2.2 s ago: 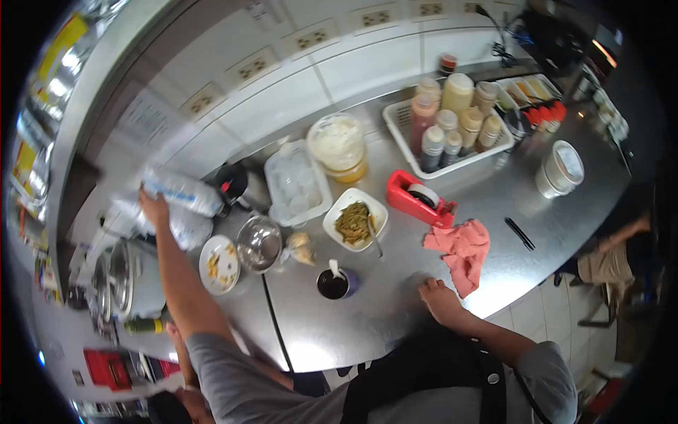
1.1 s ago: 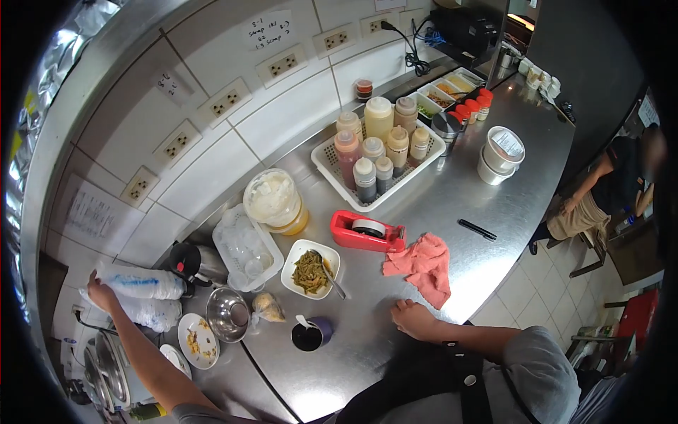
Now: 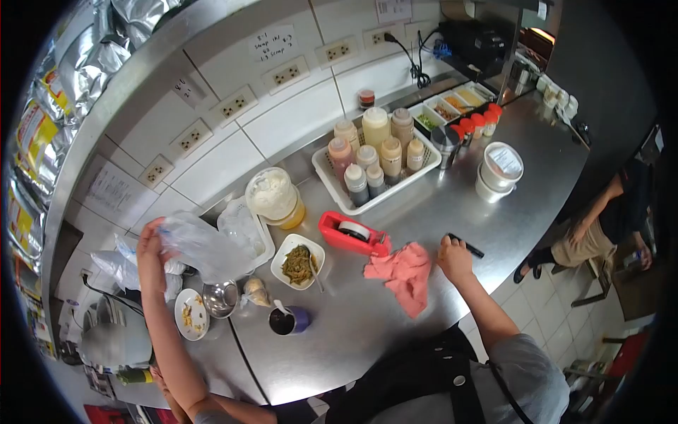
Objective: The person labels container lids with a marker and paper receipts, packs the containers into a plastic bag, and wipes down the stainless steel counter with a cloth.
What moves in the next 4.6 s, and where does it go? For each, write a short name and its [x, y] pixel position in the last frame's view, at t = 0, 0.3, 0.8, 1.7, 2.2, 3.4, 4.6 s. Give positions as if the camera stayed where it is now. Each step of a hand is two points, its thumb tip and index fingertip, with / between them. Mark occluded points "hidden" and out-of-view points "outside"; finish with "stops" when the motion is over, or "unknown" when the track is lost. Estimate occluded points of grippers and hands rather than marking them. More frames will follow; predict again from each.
small clear plastic bag: [201, 246] [343, 267] [486, 236] [451, 274] [453, 279] [484, 287] [571, 179]
small sauce cup: hidden [474, 249] hidden hidden [460, 248] hidden hidden
left hand: [158, 232]/[163, 218] [278, 232]/[282, 219] [493, 250]/[481, 221] [438, 286]/[444, 283] [454, 287]/[445, 281] [488, 285]/[479, 264] [561, 199]/[560, 198]
right hand: [439, 250]/[443, 240] [426, 289]/[424, 235] [493, 236]/[487, 226] [452, 254]/[449, 243] [460, 255]/[455, 244] [484, 278]/[479, 265] [582, 156]/[580, 154]

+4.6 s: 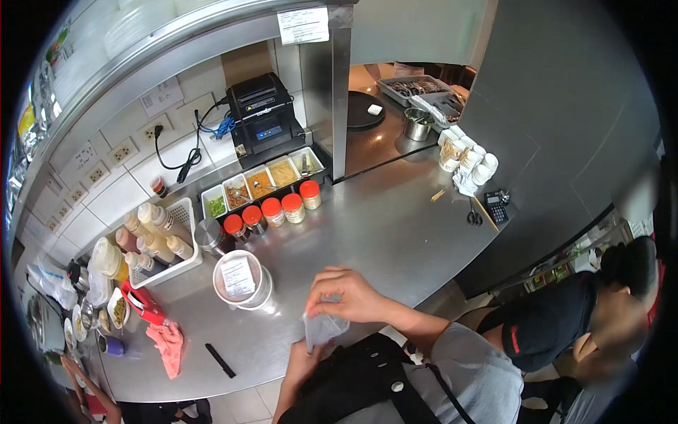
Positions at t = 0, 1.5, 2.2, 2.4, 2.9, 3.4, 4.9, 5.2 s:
small clear plastic bag: [321, 328] [315, 334] [305, 329] [309, 317] [296, 301] [303, 307] [325, 299] [330, 296]
left hand: [324, 339]/[327, 336] [314, 334]/[304, 336] [307, 326]/[309, 322] [306, 323]/[307, 318] [294, 301]/[295, 296] [294, 302]/[291, 303] [323, 298]/[323, 296] [327, 299]/[331, 298]
right hand: [313, 312]/[312, 308] [334, 328]/[332, 317] [313, 313]/[314, 312] [308, 308]/[307, 303] [299, 299]/[293, 287] [302, 304]/[293, 292] [319, 275]/[315, 276] [332, 264]/[325, 265]

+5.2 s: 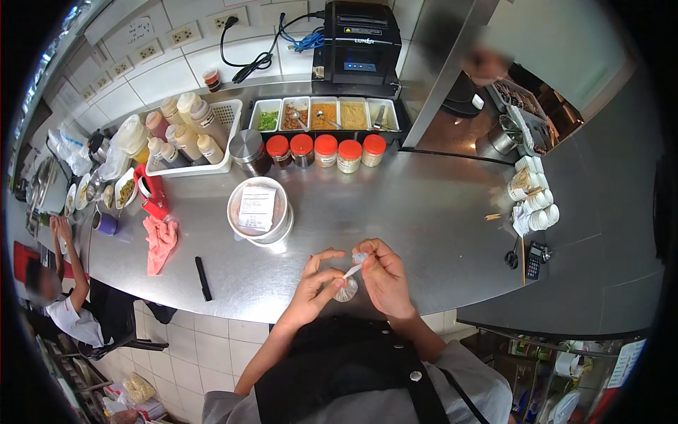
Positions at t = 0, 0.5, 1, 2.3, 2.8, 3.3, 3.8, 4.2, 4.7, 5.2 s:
small clear plastic bag: [347, 280] [235, 275] [240, 247] stops
small sauce cup: [344, 289] [245, 276] [241, 248] hidden hidden hidden hidden hidden hidden hidden
left hand: [343, 281]/[347, 280] [240, 277]/[240, 274] [229, 284]/[218, 265] [289, 401]/[301, 406] unknown
right hand: [369, 252]/[361, 248] [325, 286]/[326, 277] [394, 324]/[400, 320] [413, 367]/[416, 363] unknown

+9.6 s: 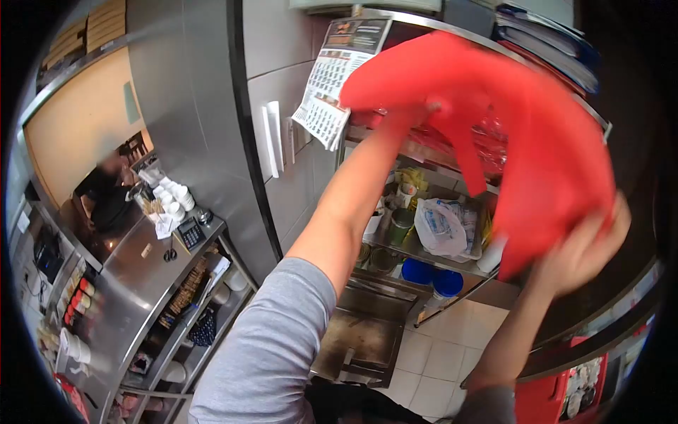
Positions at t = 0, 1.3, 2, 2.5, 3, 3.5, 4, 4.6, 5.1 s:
red carrier bag: [530, 132] [97, 389] [67, 348] [66, 348] hidden [57, 342] [65, 348] [77, 360] [93, 360]
left hand: [440, 111]/[431, 82] [83, 388]/[87, 384] [64, 348]/[64, 346] [64, 344]/[65, 344] [55, 335]/[55, 336] unknown
right hand: [600, 201]/[605, 187] [93, 392]/[92, 389] [63, 346]/[63, 345] [67, 340]/[67, 340] [55, 331]/[50, 319] [62, 315]/[60, 310] [71, 316]/[70, 314] [77, 316]/[79, 318] [71, 327]/[69, 322]

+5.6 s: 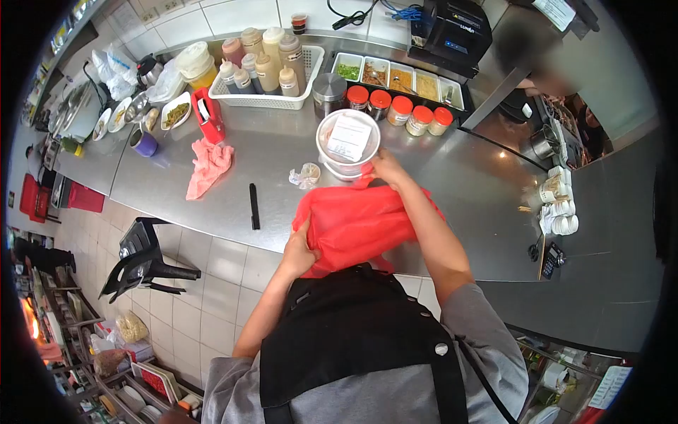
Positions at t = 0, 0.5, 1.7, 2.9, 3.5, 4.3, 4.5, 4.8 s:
small clear plastic bag: [305, 176] [305, 176] [305, 176] [305, 176] [305, 176] [332, 183] [363, 206] [337, 185]
red carrier bag: [358, 225] [339, 192] [346, 201] [349, 208] [366, 199] [382, 204] [355, 204] [371, 206]
stack of two white lidded food containers with receipt: [347, 143] [441, 110] [387, 193] [397, 162] [389, 155] stops
left hand: [313, 245]/[309, 212] [316, 234]/[296, 189] [318, 239]/[331, 208] [354, 231]/[331, 192] [348, 227]/[349, 208] [332, 222]/[340, 207] [328, 215]/[329, 201] [330, 208]/[326, 186]
right hand: [366, 150]/[368, 145] [457, 125]/[451, 121] [402, 208]/[401, 200] [406, 178]/[403, 176] [398, 182]/[405, 186] [336, 181]/[336, 156] [365, 197]/[365, 182] [345, 182]/[347, 173]

